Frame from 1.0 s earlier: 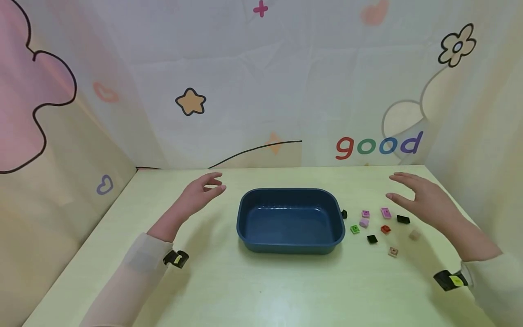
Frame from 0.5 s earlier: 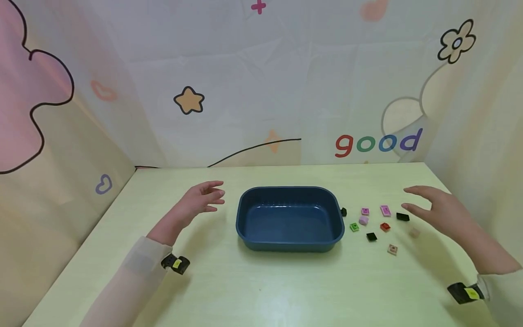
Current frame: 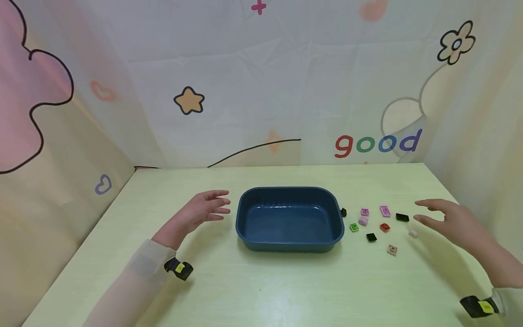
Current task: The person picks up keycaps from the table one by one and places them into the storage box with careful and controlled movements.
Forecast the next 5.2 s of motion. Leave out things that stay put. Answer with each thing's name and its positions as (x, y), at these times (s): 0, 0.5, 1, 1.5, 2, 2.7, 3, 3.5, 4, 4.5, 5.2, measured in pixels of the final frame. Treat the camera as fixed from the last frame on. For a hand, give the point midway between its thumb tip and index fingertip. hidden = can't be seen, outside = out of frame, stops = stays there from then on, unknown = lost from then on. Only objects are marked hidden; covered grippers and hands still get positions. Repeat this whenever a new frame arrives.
cream white keycap: (413, 233) (413, 233) (413, 233) (414, 232) (413, 232) (413, 229) (396, 215) (363, 185) (333, 177) (306, 177) (284, 189)
left hand: (233, 195) (236, 201) (242, 205) stops
right hand: (408, 207) (411, 220) (410, 228) (407, 227) (406, 227) (405, 224) (388, 213) (357, 186) (329, 179) (304, 179) (282, 188)

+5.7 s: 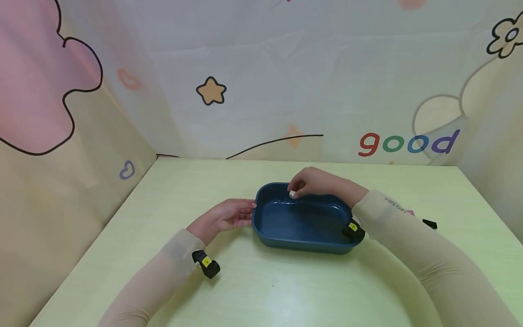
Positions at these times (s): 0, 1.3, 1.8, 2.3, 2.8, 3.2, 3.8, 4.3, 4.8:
cream white keycap: (293, 193) (291, 217) stops
right hand: (292, 192) (290, 215) (291, 216) (291, 217) (291, 217) (291, 216) (294, 206) (306, 189) (338, 177)

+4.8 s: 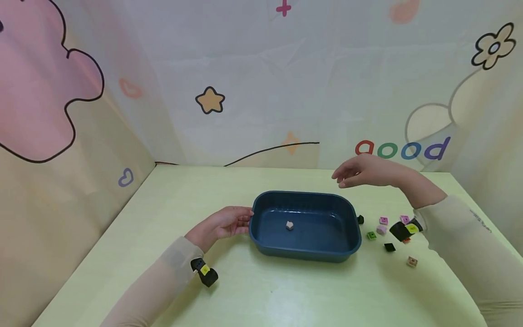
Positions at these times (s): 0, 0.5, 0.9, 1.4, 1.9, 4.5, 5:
right hand: (334, 182) (376, 185) (398, 195) (407, 204) (415, 213) unknown

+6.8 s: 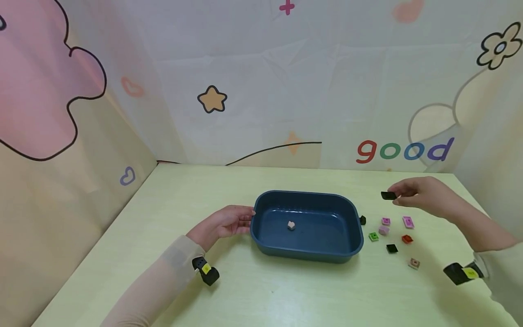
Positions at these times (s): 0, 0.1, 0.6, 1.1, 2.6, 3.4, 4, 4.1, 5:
wide black keycap: (388, 195) (385, 194) (363, 187) (335, 183) (286, 198) (272, 218) (268, 230) stops
right hand: (387, 196) (383, 195) (361, 188) (335, 183) (289, 196) (274, 214) (271, 222) (271, 224) (272, 213)

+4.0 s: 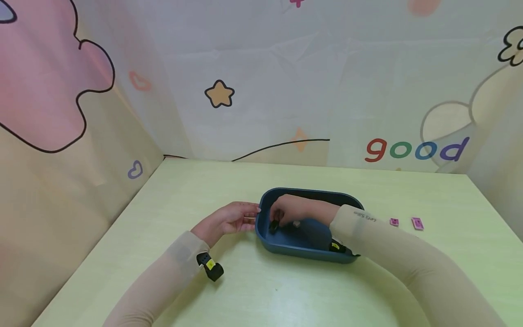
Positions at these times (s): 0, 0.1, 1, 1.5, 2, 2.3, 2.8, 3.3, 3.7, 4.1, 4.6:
right hand: (277, 220) (276, 221) (278, 210) (293, 192) (310, 191) (325, 189) (357, 190) (387, 199) (400, 209) (408, 225) (412, 232)

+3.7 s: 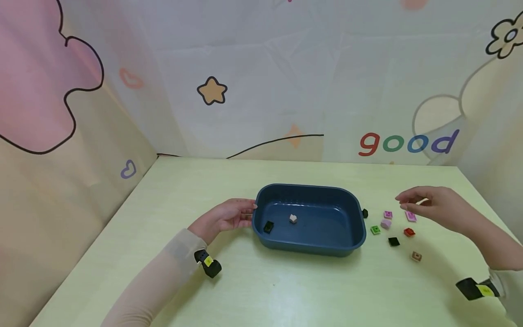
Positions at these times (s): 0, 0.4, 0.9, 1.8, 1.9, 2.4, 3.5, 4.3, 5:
red keycap: (409, 232) (409, 232) (409, 232) (409, 232) (409, 232) (409, 228) (389, 186) (341, 175) (314, 177)
right hand: (393, 202) (401, 217) (405, 224) (402, 228) (402, 228) (403, 224) (382, 187) (338, 177) (314, 178)

